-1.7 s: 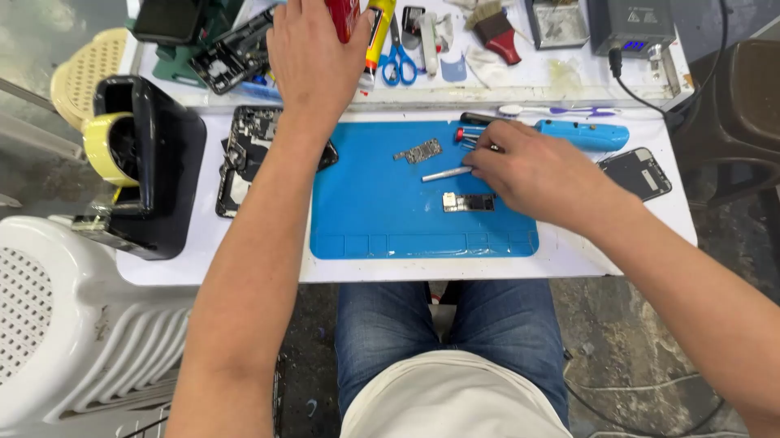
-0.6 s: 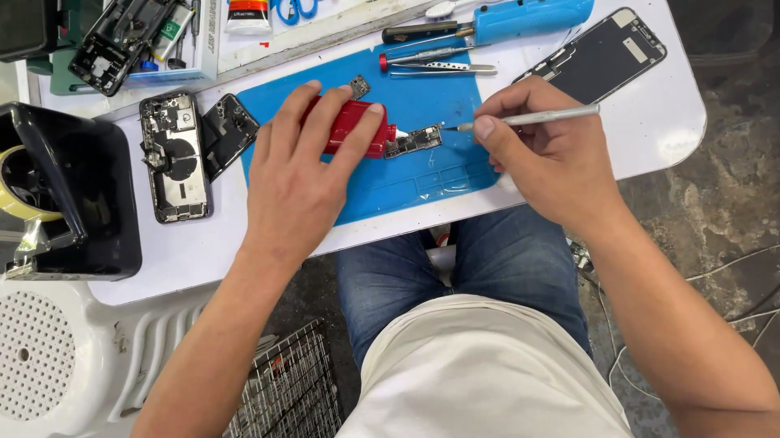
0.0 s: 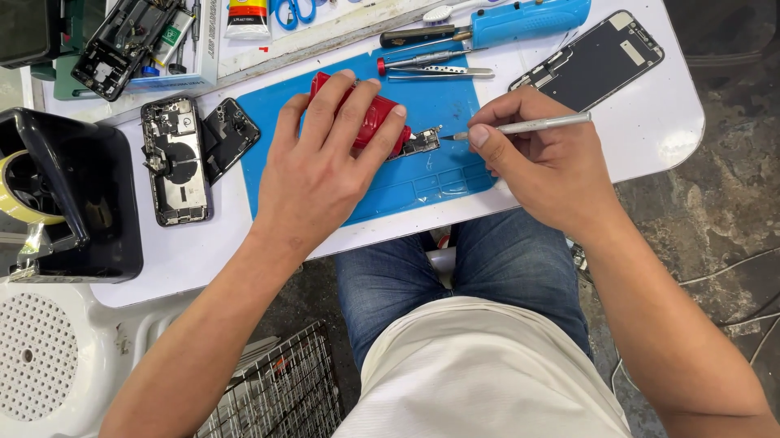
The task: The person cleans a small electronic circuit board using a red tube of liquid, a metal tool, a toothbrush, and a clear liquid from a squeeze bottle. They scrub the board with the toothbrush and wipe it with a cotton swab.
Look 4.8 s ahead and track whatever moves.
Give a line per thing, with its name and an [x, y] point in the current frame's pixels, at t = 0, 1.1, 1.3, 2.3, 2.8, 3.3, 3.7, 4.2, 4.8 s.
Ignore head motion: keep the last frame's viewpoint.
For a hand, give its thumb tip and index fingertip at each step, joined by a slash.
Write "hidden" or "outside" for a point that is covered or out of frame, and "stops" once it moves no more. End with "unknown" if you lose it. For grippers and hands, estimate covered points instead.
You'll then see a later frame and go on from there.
red squeeze bottle: [362, 118] [366, 112] [368, 112] [251, 59] hidden hidden hidden hidden hidden
silver precision knife: [519, 128] [521, 130] [521, 130] [520, 131] [517, 127] [507, 125] [491, 91] [481, 104] [470, 111]
left hand: [375, 119]/[397, 109] [384, 114]/[398, 109] [385, 115]/[399, 112] [270, 73]/[250, 22] outside unknown
right hand: [473, 127]/[473, 135] [474, 131]/[474, 136] [475, 132]/[474, 137] [478, 133]/[476, 136] [474, 131]/[475, 132] [461, 138]/[470, 125] [441, 105]/[450, 110] [433, 117]/[441, 123] [422, 124]/[430, 127]

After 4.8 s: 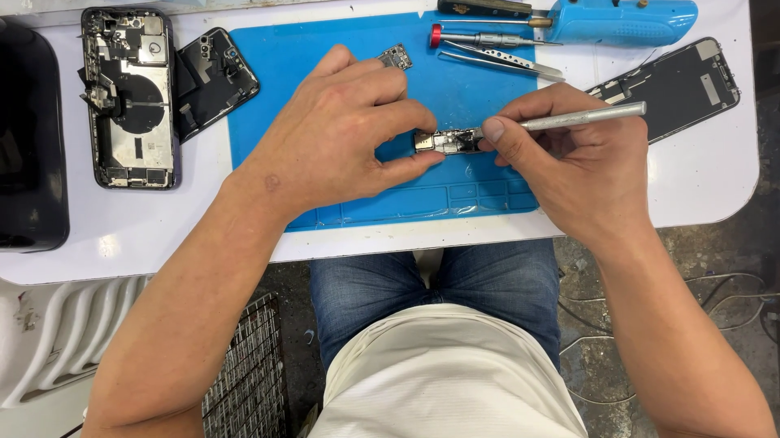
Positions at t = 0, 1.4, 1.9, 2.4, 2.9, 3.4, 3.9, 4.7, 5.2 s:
right hand: [491, 123]/[497, 128] [500, 123]/[508, 125] [494, 127]/[499, 133] [495, 126]/[499, 133] [494, 127]/[499, 133] [500, 124]/[501, 133] [496, 127]/[500, 133] [504, 134]/[508, 130] [505, 137]/[503, 133]

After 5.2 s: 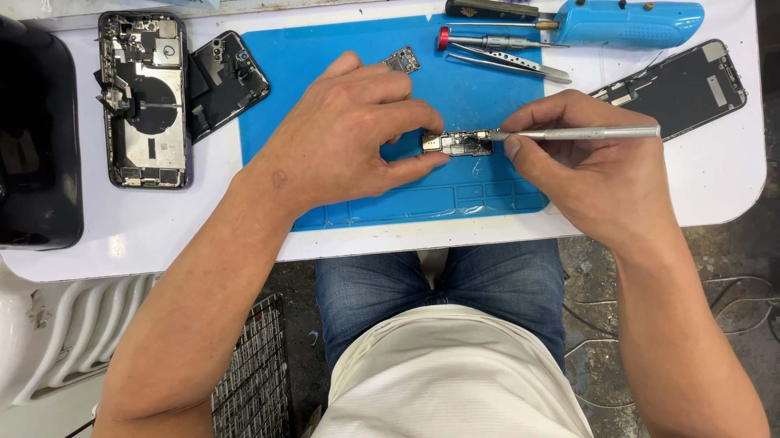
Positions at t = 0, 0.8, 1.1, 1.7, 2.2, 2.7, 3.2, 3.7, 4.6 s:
silver precision knife: [569, 134] [570, 132] [570, 133] [570, 165] [558, 168] [553, 163] [562, 164] [573, 180] [577, 170]
left hand: [449, 159]/[435, 131] [449, 158]/[438, 130] [449, 158]/[437, 129] [437, 165]/[425, 134] [451, 213]/[441, 160] [451, 209]/[439, 152] [446, 204]/[436, 154] [495, 160]/[497, 165] [440, 177]/[431, 149]
right hand: [513, 137]/[511, 133] [515, 138]/[510, 135] [514, 138]/[510, 135] [528, 155]/[525, 140] [520, 155]/[520, 152] [518, 153]/[518, 149] [522, 155]/[525, 147] [526, 175]/[533, 165] [524, 149]/[537, 154]

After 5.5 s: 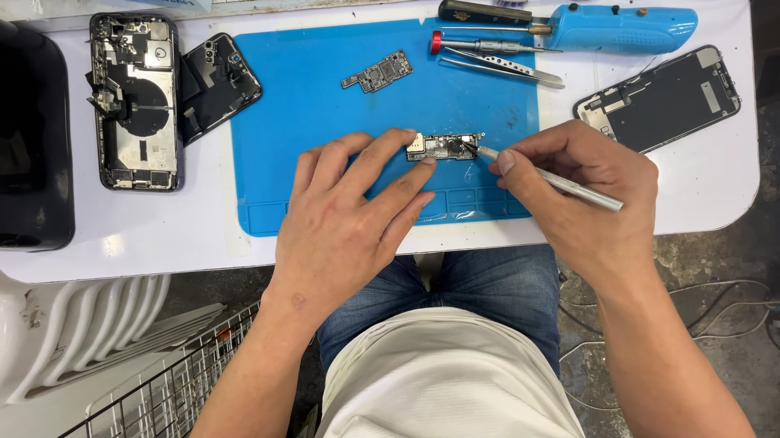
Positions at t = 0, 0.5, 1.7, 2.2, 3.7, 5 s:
thin dark circuit board: [380, 73] [380, 73] [301, 109] [291, 115] [291, 115] [298, 112]
left hand: [430, 191]/[428, 167] [430, 193]/[429, 169] [306, 122]/[293, 119] [428, 167]/[422, 143] [426, 163]/[421, 143] [310, 132]/[291, 106]

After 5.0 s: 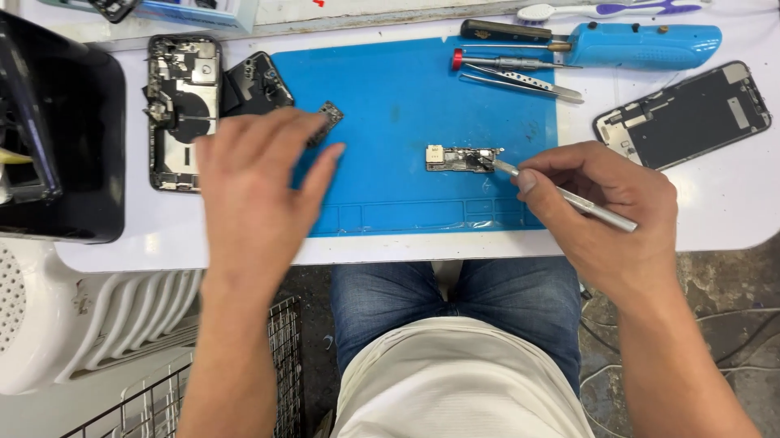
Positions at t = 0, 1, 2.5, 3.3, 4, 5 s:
silver precision knife: [562, 195] [564, 197] [558, 197] [556, 198] [552, 211] [558, 209]
thin dark circuit board: [324, 122] [188, 77] [198, 73] stops
left hand: [334, 141]/[318, 117] [201, 80]/[192, 72] [430, 169]/[428, 137] [431, 170]/[430, 139] [438, 177]/[435, 142] [436, 177]/[434, 143]
right hand: [524, 177]/[524, 172] [528, 184]/[528, 174] [525, 176]/[525, 179] [522, 180]/[522, 181] [519, 192]/[520, 196] [521, 192]/[522, 192]

